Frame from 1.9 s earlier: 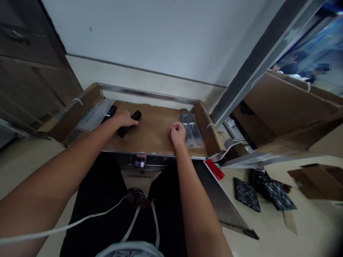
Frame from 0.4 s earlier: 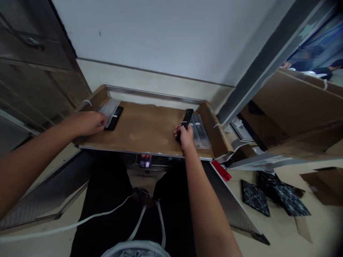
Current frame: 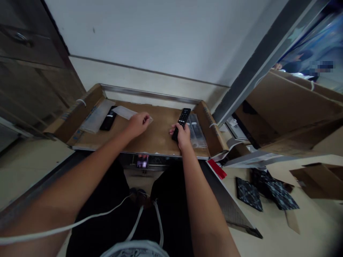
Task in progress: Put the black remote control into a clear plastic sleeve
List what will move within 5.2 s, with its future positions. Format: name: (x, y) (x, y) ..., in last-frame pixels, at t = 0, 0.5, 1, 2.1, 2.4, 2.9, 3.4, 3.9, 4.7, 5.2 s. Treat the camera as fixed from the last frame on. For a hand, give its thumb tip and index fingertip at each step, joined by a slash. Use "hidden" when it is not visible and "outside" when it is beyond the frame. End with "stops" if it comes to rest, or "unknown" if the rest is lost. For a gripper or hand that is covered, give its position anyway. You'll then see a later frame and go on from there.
black remote control: (181, 124) (168, 129) (166, 131) (168, 133) stops
clear plastic sleeve: (130, 114) (135, 115) (138, 111) (149, 110) (146, 109) (142, 112) (140, 112) (146, 113) (149, 112) (150, 114)
left hand: (148, 120)/(149, 120) (157, 116)/(157, 117) (156, 116)/(158, 115) (160, 121)/(163, 120) (159, 120)/(161, 119) (157, 117)/(158, 117) (157, 117)/(158, 116) (159, 119)/(161, 119) (156, 123)/(158, 120) (158, 126)/(162, 123)
right hand: (176, 122)/(178, 123) (165, 129)/(166, 130) (162, 131)/(164, 132) (163, 132)/(164, 120) (162, 133)/(165, 119) (163, 133)/(164, 120) (163, 133)/(164, 122) (164, 134)/(162, 120) (164, 132)/(166, 123) (164, 131)/(168, 124)

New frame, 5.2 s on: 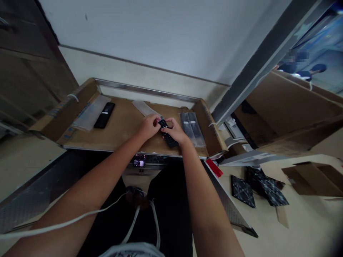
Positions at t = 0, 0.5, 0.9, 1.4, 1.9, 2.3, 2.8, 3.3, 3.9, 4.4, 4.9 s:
black remote control: (167, 133) (167, 131) (166, 131) (166, 130) (165, 130) (163, 129) (163, 128) (161, 122) (160, 115) (158, 114) (156, 116)
clear plastic sleeve: (147, 111) (154, 111) (158, 111) (160, 111) (162, 110) (159, 111) (160, 111) (160, 112) (160, 115) (158, 115) (157, 117)
left hand: (156, 124)/(160, 121) (158, 124)/(159, 122) (158, 124)/(159, 123) (160, 125)/(160, 125) (160, 126)/(161, 126) (159, 126)/(160, 125) (158, 126)/(160, 126) (157, 127)/(159, 125) (159, 127)/(160, 126) (160, 129)/(161, 128) (159, 132)/(160, 131)
right hand: (162, 130)/(166, 122) (162, 128)/(168, 123) (162, 128)/(171, 125) (163, 126)/(170, 126) (164, 123)/(170, 128) (163, 128)/(166, 126) (159, 141)/(165, 125) (159, 136)/(165, 127) (163, 126)/(166, 128) (163, 125)/(166, 127) (163, 128)/(165, 129)

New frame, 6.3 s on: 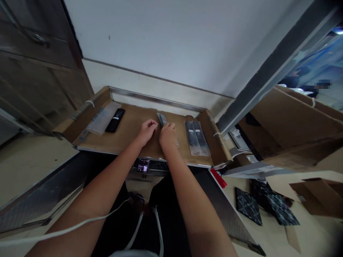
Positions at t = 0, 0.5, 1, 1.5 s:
black remote control: (165, 126) (184, 130) stops
clear plastic sleeve: (166, 128) (184, 133) stops
right hand: (165, 129)/(165, 127) (191, 136)/(196, 135) (179, 130)/(177, 130) (172, 132)/(169, 128)

